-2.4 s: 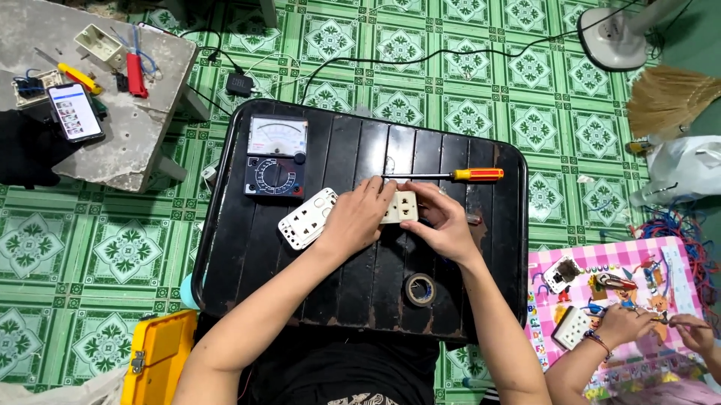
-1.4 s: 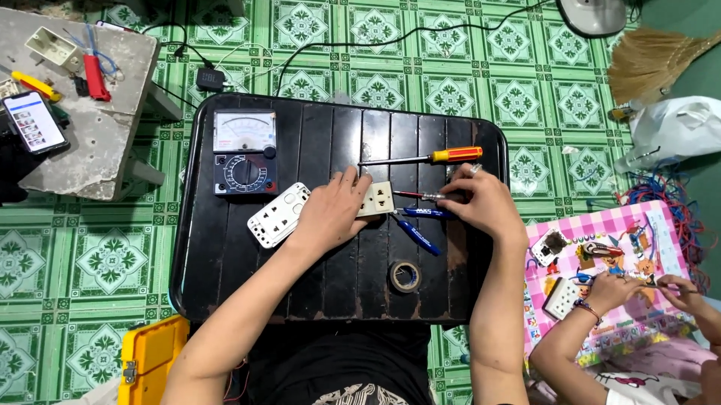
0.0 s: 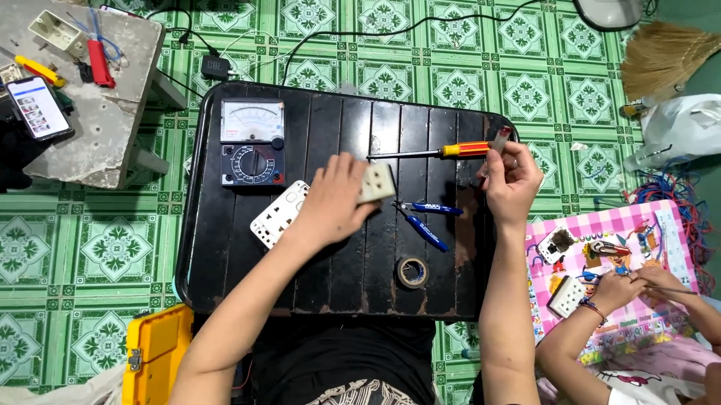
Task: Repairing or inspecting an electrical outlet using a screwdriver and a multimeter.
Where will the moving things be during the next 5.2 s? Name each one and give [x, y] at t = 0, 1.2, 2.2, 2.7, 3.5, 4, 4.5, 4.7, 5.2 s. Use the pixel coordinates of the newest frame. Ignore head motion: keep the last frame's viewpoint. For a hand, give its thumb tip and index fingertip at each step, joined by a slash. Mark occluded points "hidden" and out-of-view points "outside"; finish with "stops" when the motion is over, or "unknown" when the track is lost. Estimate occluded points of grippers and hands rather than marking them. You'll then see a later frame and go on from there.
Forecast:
cream triple-socket outlet: [366, 186] [382, 188] stops
clear-handled tester screwdriver with red shaft: [495, 152] [485, 146] [482, 161] [464, 160] [458, 164] [452, 166] stops
small metal screw: hidden hidden hidden [412, 183] [402, 175] [397, 172] stops
left hand: [375, 209]/[365, 169] [421, 264]/[423, 265] [408, 213]/[415, 204] [407, 184]/[406, 177] [398, 173]/[394, 169] [392, 170]/[387, 164] [391, 171]/[387, 161] [393, 173]/[389, 163] [398, 178]/[392, 168]
right hand: [491, 149]/[490, 143] [476, 150]/[478, 144] [486, 149]/[489, 138] [475, 155]/[482, 142] [468, 163]/[480, 154] [462, 164]/[475, 157] [463, 169]/[475, 159] [466, 169]/[478, 160] [459, 170]/[470, 160]

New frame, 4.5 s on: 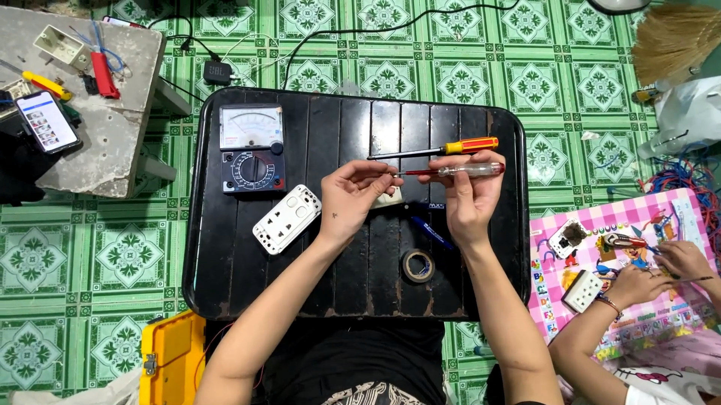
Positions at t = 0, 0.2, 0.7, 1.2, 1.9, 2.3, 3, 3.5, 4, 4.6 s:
cream triple-socket outlet: [382, 196] [382, 196] [382, 196] [382, 196] [372, 198] [374, 197] [377, 197] [373, 200] [366, 203] [372, 199]
clear-handled tester screwdriver with red shaft: [455, 171] [456, 171] [455, 173] [447, 184] [423, 200] [416, 192] [413, 191] [395, 181] [387, 179] [401, 181]
left hand: [392, 176]/[388, 165] [394, 177]/[389, 167] [398, 182]/[393, 172] [392, 193]/[400, 188] [387, 201]/[393, 198] [387, 195]/[394, 191] [385, 189]/[385, 192] [383, 191]/[383, 192] [385, 197]/[380, 188] [383, 195]/[387, 183]
right hand: [465, 171]/[478, 160] [468, 171]/[480, 161] [461, 173]/[472, 161] [441, 186]/[460, 164] [417, 200]/[436, 174] [409, 195]/[426, 165] [401, 193]/[415, 165] [392, 188]/[393, 155] [396, 181]/[395, 156] [396, 185]/[409, 168]

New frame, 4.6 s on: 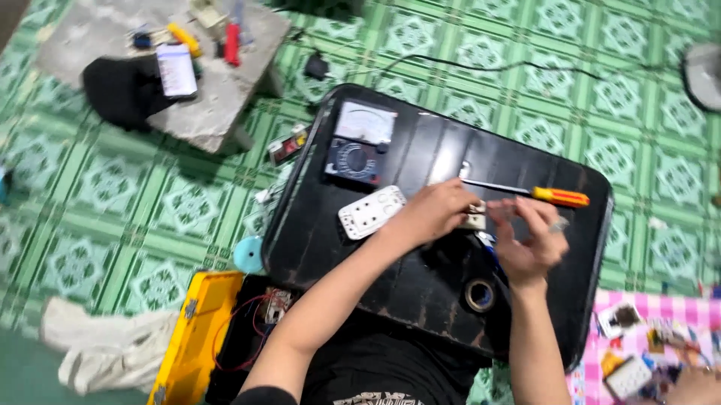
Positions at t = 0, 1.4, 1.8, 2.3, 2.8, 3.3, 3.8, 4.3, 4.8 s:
clear-handled tester screwdriver with red shaft: [504, 208] [491, 209] [496, 209] [489, 208] stops

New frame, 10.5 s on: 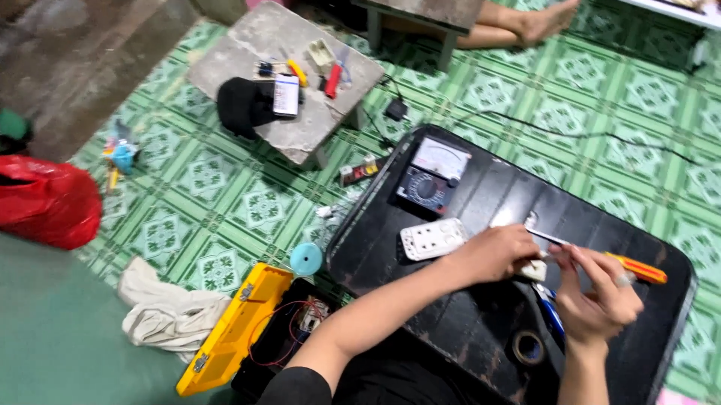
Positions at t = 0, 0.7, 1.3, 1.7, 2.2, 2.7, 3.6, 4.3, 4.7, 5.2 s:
clear-handled tester screwdriver with red shaft: [555, 255] [560, 255] [561, 255] [559, 254] [554, 254] [693, 290] [674, 284] [614, 268] stops
left hand: [518, 263]/[526, 262] [496, 268]/[530, 248] [515, 274]/[528, 249] [517, 273]/[528, 249] [508, 272]/[526, 250] [526, 312]/[542, 294] [523, 350]/[519, 346] [536, 258]/[547, 255] stops
right hand: [568, 247]/[572, 249] [558, 255]/[572, 246] [567, 261]/[571, 243] [568, 259]/[568, 247] [560, 251]/[566, 243] outside [701, 272]/outside [638, 263]/[683, 271] [634, 262]/[677, 270] [635, 267]/[679, 276]

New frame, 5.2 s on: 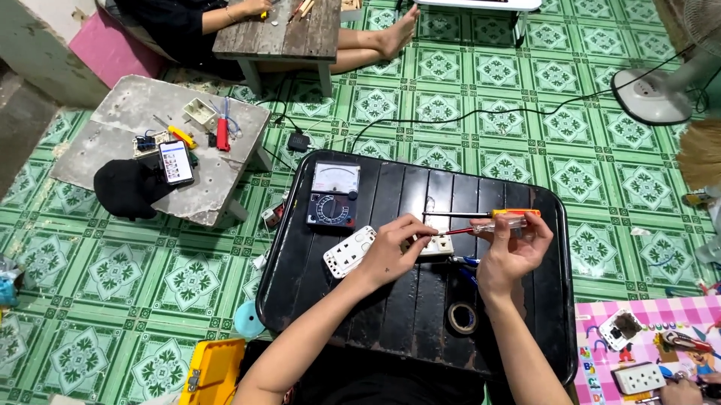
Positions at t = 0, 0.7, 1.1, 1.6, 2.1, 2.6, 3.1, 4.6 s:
cream triple-socket outlet: [430, 244] [430, 244] [430, 244] [430, 244] [418, 249] [413, 248] [416, 247] [428, 245]
clear-handled tester screwdriver with red shaft: [487, 227] [485, 226] [482, 227] [468, 226] [439, 234] [418, 231] stops
left hand: [428, 236]/[436, 233] [428, 237]/[435, 233] [428, 238]/[434, 234] [423, 243]/[432, 235] [417, 239]/[428, 231] [417, 239]/[414, 239] [416, 243]/[411, 243] [415, 247]/[414, 246]
right hand: [500, 217]/[529, 213] [499, 216]/[524, 211] [497, 217]/[522, 212] [465, 229]/[499, 207] [434, 236]/[451, 221] [420, 232]/[419, 222] [418, 234]/[418, 219] [427, 229]/[424, 217]

